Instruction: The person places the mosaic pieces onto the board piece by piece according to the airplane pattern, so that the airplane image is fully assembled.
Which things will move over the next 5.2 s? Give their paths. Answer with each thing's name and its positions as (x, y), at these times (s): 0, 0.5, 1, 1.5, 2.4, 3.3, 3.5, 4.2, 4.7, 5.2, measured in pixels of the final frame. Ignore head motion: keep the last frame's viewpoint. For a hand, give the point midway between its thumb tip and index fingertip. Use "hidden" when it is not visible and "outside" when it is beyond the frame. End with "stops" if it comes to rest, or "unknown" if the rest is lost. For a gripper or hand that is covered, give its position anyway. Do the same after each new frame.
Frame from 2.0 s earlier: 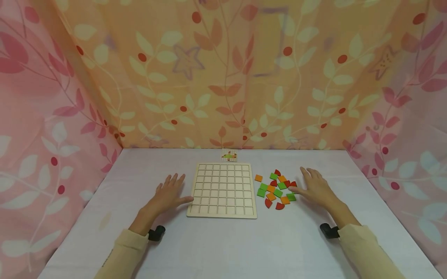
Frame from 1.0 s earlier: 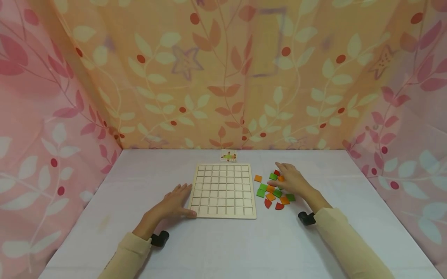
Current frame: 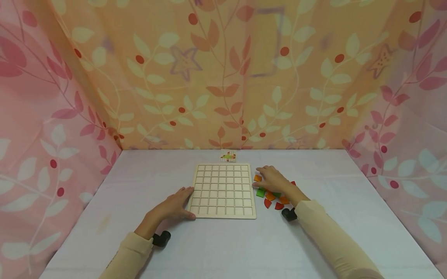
orange square tile: (258, 178) (258, 178) (257, 179) (255, 179) (247, 185) stops
right hand: (254, 178) (255, 179) (256, 180) (254, 180) (245, 186) (243, 189) (243, 189) (244, 186) (258, 175) (269, 170)

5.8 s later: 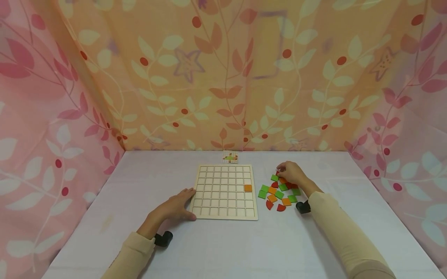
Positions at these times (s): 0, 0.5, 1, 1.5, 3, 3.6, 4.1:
red quarter-circle tile: (279, 173) (278, 174) (278, 174) (278, 173) (259, 174) (250, 177) (247, 178)
right hand: (277, 173) (278, 174) (277, 174) (276, 173) (257, 176) (247, 180) (244, 180)

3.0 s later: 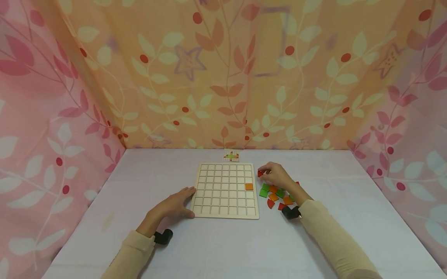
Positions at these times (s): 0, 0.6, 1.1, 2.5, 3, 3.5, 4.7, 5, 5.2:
red quarter-circle tile: (261, 173) (251, 176) (248, 177) stops
right hand: (259, 175) (249, 178) (246, 179) (244, 183) (244, 183) (245, 182) (265, 172) (275, 175) (280, 178)

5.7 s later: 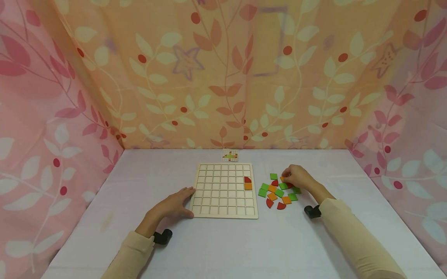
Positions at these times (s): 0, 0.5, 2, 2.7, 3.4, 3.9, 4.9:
right hand: (282, 180) (282, 180) (281, 181) (282, 179) (272, 185) stops

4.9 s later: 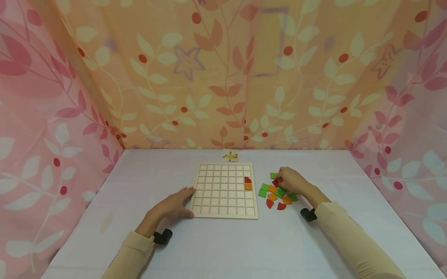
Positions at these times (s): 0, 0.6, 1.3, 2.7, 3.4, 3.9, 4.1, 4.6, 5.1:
red quarter-circle tile: (276, 183) (277, 183) (268, 185) (249, 192) stops
right hand: (275, 184) (274, 187) (264, 189) (244, 196) (246, 196) (247, 189) stops

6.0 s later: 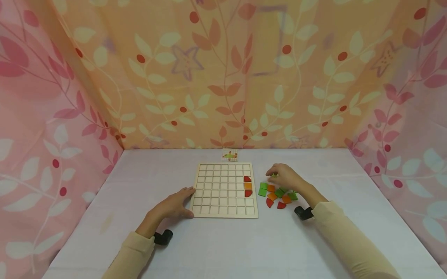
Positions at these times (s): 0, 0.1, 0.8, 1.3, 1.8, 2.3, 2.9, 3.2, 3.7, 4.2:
orange square tile: (271, 188) (271, 188) (271, 188) (271, 188) (270, 187) (270, 186) (261, 181) (254, 181) (244, 181) (239, 185)
right hand: (267, 179) (270, 179) (278, 180) (270, 190) (269, 189) (270, 189) (259, 183) (252, 183) (243, 184) (237, 186)

